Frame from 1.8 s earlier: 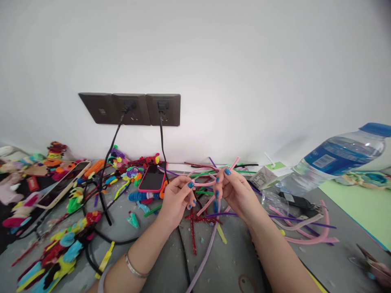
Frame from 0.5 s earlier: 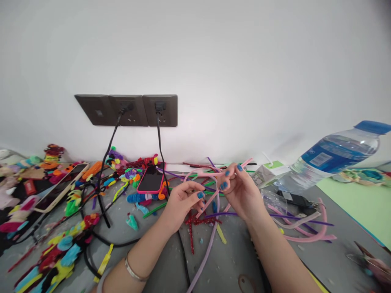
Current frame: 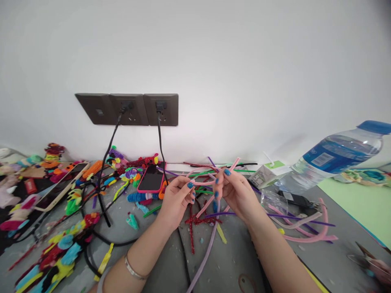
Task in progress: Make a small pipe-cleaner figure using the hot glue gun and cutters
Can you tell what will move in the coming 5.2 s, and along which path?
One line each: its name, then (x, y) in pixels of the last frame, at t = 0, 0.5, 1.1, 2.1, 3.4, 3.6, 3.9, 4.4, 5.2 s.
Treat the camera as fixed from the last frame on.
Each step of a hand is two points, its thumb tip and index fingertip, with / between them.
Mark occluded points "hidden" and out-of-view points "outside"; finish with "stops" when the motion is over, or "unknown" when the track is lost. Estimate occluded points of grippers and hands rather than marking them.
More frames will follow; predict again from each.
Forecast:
pink pipe cleaner rolled into a coil: (211, 183) (216, 186) (221, 180) (218, 201) (223, 198) (220, 202) (219, 186) (217, 189) (213, 182)
left hand: (193, 183)/(191, 183) (202, 191)/(193, 196) (200, 190)/(198, 190) (222, 217)/(208, 218) (218, 205)/(207, 211) (226, 220)/(212, 222) (210, 196)/(204, 198) (206, 189)/(203, 194) (203, 186)/(200, 185)
right hand: (225, 170)/(219, 184) (229, 170)/(224, 185) (236, 166)/(230, 179) (217, 174)/(221, 198) (229, 170)/(230, 196) (219, 176)/(225, 202) (235, 167)/(228, 187) (230, 170)/(224, 192) (227, 169)/(218, 184)

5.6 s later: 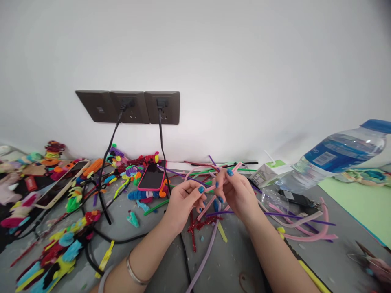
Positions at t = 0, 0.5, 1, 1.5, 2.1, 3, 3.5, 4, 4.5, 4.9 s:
pink pipe cleaner rolled into a coil: (214, 186) (220, 197) (211, 182) (216, 187) (210, 181) (214, 184) (210, 185) (218, 193) (204, 181) (210, 187)
left hand: (207, 186)/(203, 192) (224, 205)/(218, 210) (202, 183)/(199, 184) (216, 197)/(212, 200) (202, 184)/(200, 181) (209, 188)/(209, 191) (206, 187)/(204, 190) (222, 204)/(216, 204) (199, 182)/(198, 181) (208, 189)/(204, 194)
right hand: (227, 169)/(219, 187) (218, 173)/(219, 193) (220, 171)/(215, 181) (214, 172)/(210, 184) (221, 169)/(214, 177) (221, 168)/(215, 176) (216, 173)/(211, 180) (214, 174)/(213, 178) (217, 170)/(213, 175) (218, 172)/(213, 176)

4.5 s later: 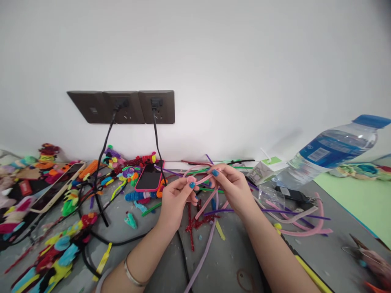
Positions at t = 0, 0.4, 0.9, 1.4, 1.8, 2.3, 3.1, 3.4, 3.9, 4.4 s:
pink pipe cleaner rolled into a coil: (200, 181) (206, 186) (210, 199) (201, 182) (211, 193) (206, 192) (199, 189) (194, 190) (201, 183) (196, 184)
left hand: (194, 181)/(194, 180) (204, 188)/(200, 193) (219, 210)/(212, 210) (199, 183)/(199, 185) (213, 195)/(207, 201) (213, 198)/(201, 202) (215, 202)/(204, 205) (213, 201)/(204, 205) (203, 188)/(202, 184) (201, 185)/(199, 187)
right hand: (213, 169)/(209, 174) (214, 170)/(209, 175) (200, 185)/(197, 190) (214, 171)/(208, 173) (209, 177)/(207, 183) (207, 176)/(203, 179) (200, 189)/(202, 193) (199, 191)/(198, 193) (206, 178)/(210, 181) (204, 183)/(205, 186)

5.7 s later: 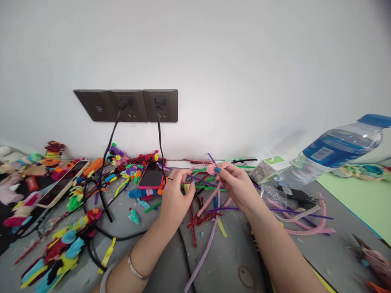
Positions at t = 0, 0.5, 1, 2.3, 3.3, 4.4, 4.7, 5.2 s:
pink pipe cleaner rolled into a coil: (211, 169) (210, 171) (201, 183) (209, 172) (210, 171) (205, 181) stops
small pale yellow pipe-cleaner figure body: (187, 189) (190, 186) (194, 187) hidden (198, 182) (197, 184) stops
left hand: (190, 183)/(191, 176) (194, 188)/(191, 178) (198, 190)/(197, 170) (192, 195)/(202, 199) (198, 187)/(194, 179) (197, 188)/(197, 176) (198, 188)/(198, 179) (198, 187)/(200, 176)
right hand: (215, 167)/(216, 173) (214, 168)/(219, 176) (203, 179)/(207, 185) (213, 169)/(216, 175) (214, 168)/(217, 175) (205, 178)/(211, 183) (203, 179)/(210, 186) (205, 179)/(209, 182)

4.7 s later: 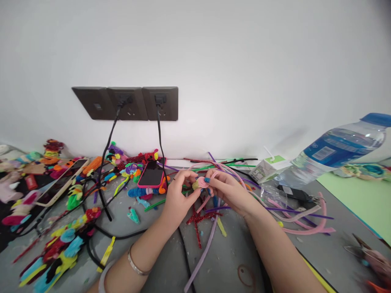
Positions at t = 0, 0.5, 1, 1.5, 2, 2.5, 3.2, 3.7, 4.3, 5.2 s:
small pale yellow pipe-cleaner figure body: (195, 186) (197, 185) (196, 184) (199, 188) (198, 186) (200, 188) (195, 183) (195, 185) (196, 187) (204, 190)
left hand: (198, 187)/(197, 178) (198, 186)/(200, 175) (198, 187)/(200, 177) (198, 187)/(207, 180) (195, 184)/(200, 177) (197, 185)/(204, 178) (195, 183)/(197, 172) (194, 184)/(203, 177) (196, 184)/(204, 180) (203, 187)/(206, 182)

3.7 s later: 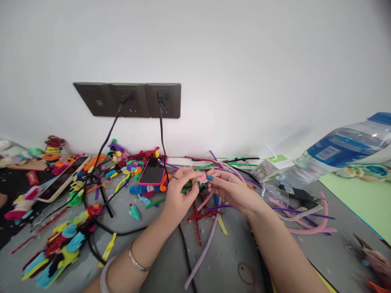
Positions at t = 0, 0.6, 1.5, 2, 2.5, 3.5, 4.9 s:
pink pipe cleaner rolled into a coil: (202, 177) (202, 179) (205, 179) (202, 175) (216, 173) (229, 228) (229, 228)
small pale yellow pipe-cleaner figure body: (197, 183) (198, 185) (206, 188) (203, 186) (200, 181) (188, 212) (182, 186)
pink hot glue gun: (379, 263) (379, 263) (379, 263) (379, 263) (379, 263) (358, 263) (245, 186)
left hand: (196, 182)/(204, 175) (197, 182)/(206, 179) (205, 185)/(207, 181) (202, 182)/(199, 169) (203, 182)/(195, 171) (191, 219)/(185, 194) (185, 193)/(185, 181)
right hand: (207, 177)/(207, 180) (207, 177)/(209, 179) (210, 175)/(211, 176) (211, 173)/(209, 174) (214, 168)/(211, 163) outside (254, 207)/(232, 215)

